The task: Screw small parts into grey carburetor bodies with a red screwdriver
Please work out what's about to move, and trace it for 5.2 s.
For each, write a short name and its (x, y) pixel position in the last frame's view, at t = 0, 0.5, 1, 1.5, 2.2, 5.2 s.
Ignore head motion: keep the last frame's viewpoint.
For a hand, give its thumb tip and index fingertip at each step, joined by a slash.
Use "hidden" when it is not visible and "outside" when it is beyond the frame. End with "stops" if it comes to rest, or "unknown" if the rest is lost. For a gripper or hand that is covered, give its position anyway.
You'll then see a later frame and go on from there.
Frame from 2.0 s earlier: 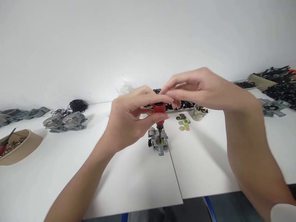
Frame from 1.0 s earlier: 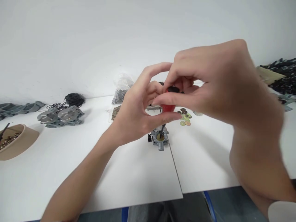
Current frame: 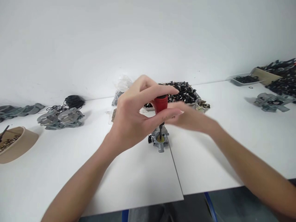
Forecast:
red screwdriver: (161, 111) (161, 113) (167, 115) (165, 115) (169, 121) (168, 114)
left hand: (176, 112)/(183, 94) (175, 113)/(182, 93) (172, 110)/(187, 92) (174, 115)/(193, 99) (175, 121)/(193, 98) (181, 126)/(187, 107)
right hand: (163, 119)/(167, 121) (157, 133)/(164, 133) (157, 134)/(165, 133) (157, 133)/(165, 133) (157, 134)/(161, 132) (163, 135)/(158, 134)

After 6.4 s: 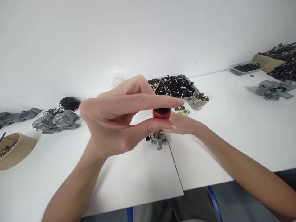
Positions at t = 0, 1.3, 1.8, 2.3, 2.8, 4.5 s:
red screwdriver: (161, 117) (154, 114) (158, 116) (155, 116) (148, 114) (168, 120)
grey carburetor body with brass plate: (157, 138) (156, 137) (157, 139) (156, 137) (166, 152) (166, 152)
left hand: (177, 127)/(191, 99) (167, 121)/(179, 100) (170, 128)/(184, 105) (161, 121)/(171, 102) (155, 113)/(164, 101) (191, 138)/(174, 116)
right hand: (158, 132)/(154, 132) (159, 133)/(153, 132) (158, 133)/(154, 133) (157, 134)/(155, 132) (173, 94)/(164, 92) (176, 126)/(182, 127)

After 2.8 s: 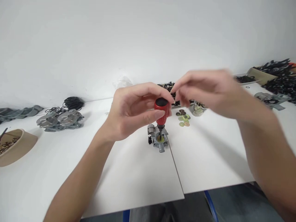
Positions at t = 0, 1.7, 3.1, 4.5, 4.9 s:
red screwdriver: (161, 116) (177, 122) (177, 117) (177, 120) (172, 118)
left hand: (167, 115)/(176, 105) (198, 138)/(183, 119) (191, 132)/(195, 104) (190, 145)/(193, 93) (187, 129)/(187, 103)
right hand: (180, 100)/(171, 98) (181, 129)/(186, 130) (173, 124)/(180, 115) (173, 128)/(175, 115) (176, 113)/(166, 114)

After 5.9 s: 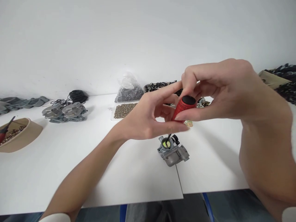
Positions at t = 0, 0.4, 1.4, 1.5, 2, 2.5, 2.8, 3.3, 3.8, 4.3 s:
red screwdriver: (181, 112) (183, 116) (181, 114) (181, 114) (182, 118) (179, 113) (179, 112) (181, 113) (170, 106) (150, 89)
left hand: (195, 129)/(202, 101) (195, 133)/(204, 104) (189, 131)/(193, 110) (192, 132)/(197, 110) (196, 138)/(194, 116) (190, 132)/(192, 106) (189, 133)/(191, 107) (187, 131)/(191, 114) (185, 118)/(196, 83) (169, 104)/(174, 63)
right hand: (178, 118)/(192, 106) (187, 125)/(189, 113) (187, 114)/(179, 106) (186, 116)/(187, 107) (188, 115)/(176, 114) (186, 117)/(175, 110) (176, 121)/(180, 110) (177, 124)/(186, 111) (187, 98)/(183, 93) (174, 145)/(167, 139)

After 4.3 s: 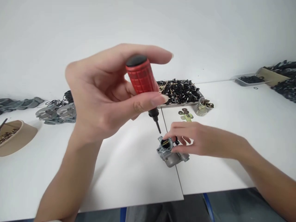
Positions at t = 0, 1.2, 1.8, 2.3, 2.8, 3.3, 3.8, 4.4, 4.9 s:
red screwdriver: (146, 88) (170, 109) (170, 113) (175, 112) (172, 112) (173, 110) (172, 107) hidden hidden
left hand: (168, 104)/(173, 58) (184, 116)/(194, 92) (184, 110)/(193, 86) (198, 126)/(194, 71) (188, 123)/(203, 72) (191, 123)/(196, 99) (189, 118)/(193, 66) unknown
right hand: (174, 145)/(167, 139) (173, 149)/(169, 150) (173, 149)/(169, 151) (194, 99)/(179, 91) (174, 101)/(167, 101) (176, 110)/(174, 100) (183, 99)/(179, 87) (170, 140)/(177, 145) unknown

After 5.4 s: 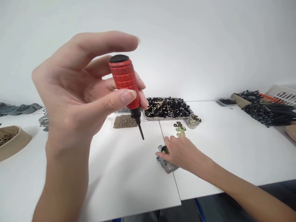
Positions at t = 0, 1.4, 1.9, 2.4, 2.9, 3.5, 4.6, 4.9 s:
red screwdriver: (128, 89) hidden (89, 86) (49, 92) (58, 126) (147, 132) (140, 142) (142, 136)
grey carburetor body with brass plate: (167, 160) hidden hidden (246, 122) stops
grey carburetor body: (76, 120) (76, 120) (76, 120) (76, 120) (76, 121) (155, 144) (157, 155) (157, 155)
left hand: (144, 92)/(135, 46) (121, 87)/(111, 38) (116, 86)/(107, 42) (68, 95)/(65, 94) (90, 114)/(83, 111) (153, 141)/(149, 136) (150, 138)/(150, 130) (148, 134)/(149, 132)

